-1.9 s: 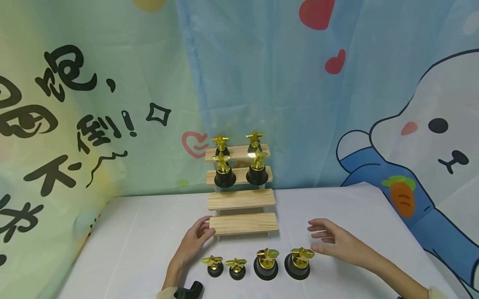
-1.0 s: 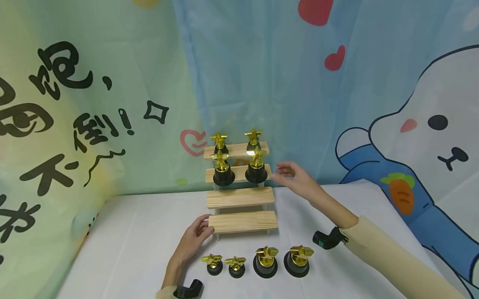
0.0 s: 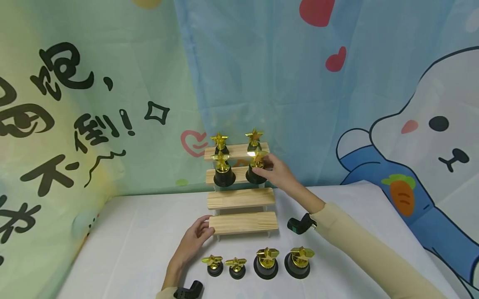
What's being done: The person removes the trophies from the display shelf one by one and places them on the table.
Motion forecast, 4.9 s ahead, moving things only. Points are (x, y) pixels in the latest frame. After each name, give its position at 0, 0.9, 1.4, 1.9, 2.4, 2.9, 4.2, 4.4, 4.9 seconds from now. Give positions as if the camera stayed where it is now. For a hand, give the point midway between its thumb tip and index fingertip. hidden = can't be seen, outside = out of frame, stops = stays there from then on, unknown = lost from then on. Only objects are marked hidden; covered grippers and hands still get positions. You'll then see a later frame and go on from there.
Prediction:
large gold star trophy: (257, 168) (257, 168) (258, 169) (257, 172) (244, 192) (228, 222) (209, 277) (209, 279) (207, 286)
right hand: (265, 165) (264, 165) (265, 166) (264, 171) (253, 190) (235, 215) (217, 265) (218, 269) (218, 280)

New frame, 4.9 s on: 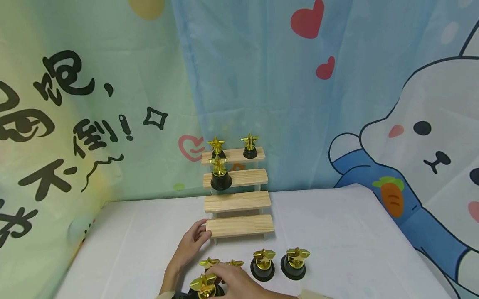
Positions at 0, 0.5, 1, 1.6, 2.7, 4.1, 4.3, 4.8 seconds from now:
large gold star trophy: (205, 287) (204, 292) (205, 295) (211, 296) stops
right hand: (216, 281) (218, 286) (217, 290) (216, 293) (222, 280) (237, 176) (234, 172) (230, 171)

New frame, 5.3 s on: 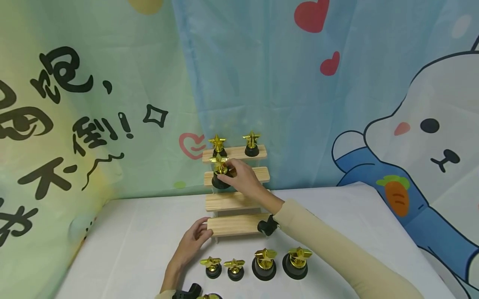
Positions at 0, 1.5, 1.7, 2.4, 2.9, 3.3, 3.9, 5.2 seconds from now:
large gold star trophy: (221, 174) (223, 224) (224, 228) (226, 258) (230, 275) (231, 281) (238, 275) (240, 287)
right hand: (231, 170) (233, 219) (234, 225) (237, 251) (241, 268) (242, 271) (248, 265) (253, 285)

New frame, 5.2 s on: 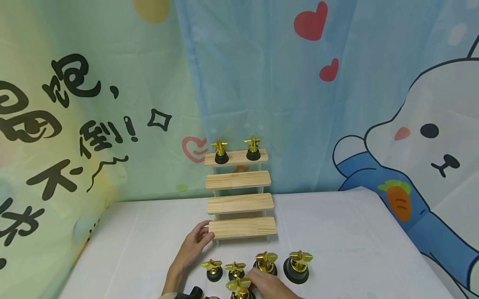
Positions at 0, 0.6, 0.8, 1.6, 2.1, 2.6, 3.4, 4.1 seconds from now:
right hand: (254, 288) (250, 290) (250, 289) (253, 278) (261, 219) (272, 176) (270, 154) (262, 151)

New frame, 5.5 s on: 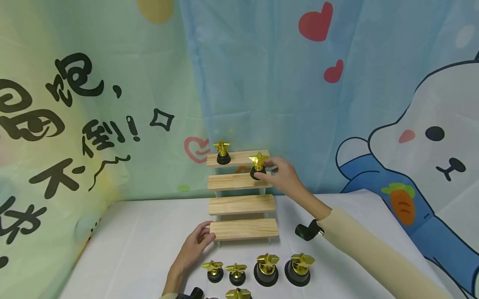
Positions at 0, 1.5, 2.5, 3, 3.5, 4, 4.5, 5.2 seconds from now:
small gold star trophy: (258, 166) (263, 240) (273, 273) (270, 288) (269, 292) (267, 293) (271, 294) (270, 294)
right hand: (268, 170) (269, 236) (279, 267) (278, 279) (278, 287) stops

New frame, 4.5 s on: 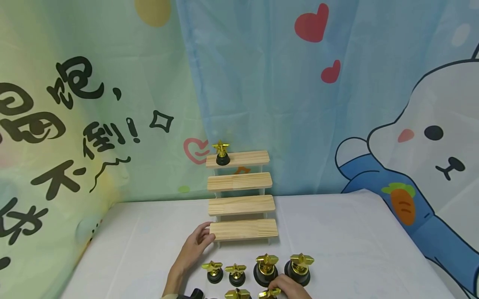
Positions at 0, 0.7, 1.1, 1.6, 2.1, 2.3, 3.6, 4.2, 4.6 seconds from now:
right hand: (276, 288) (278, 286) (278, 284) (270, 262) (265, 228) (265, 208) (245, 167) (235, 156) (232, 157)

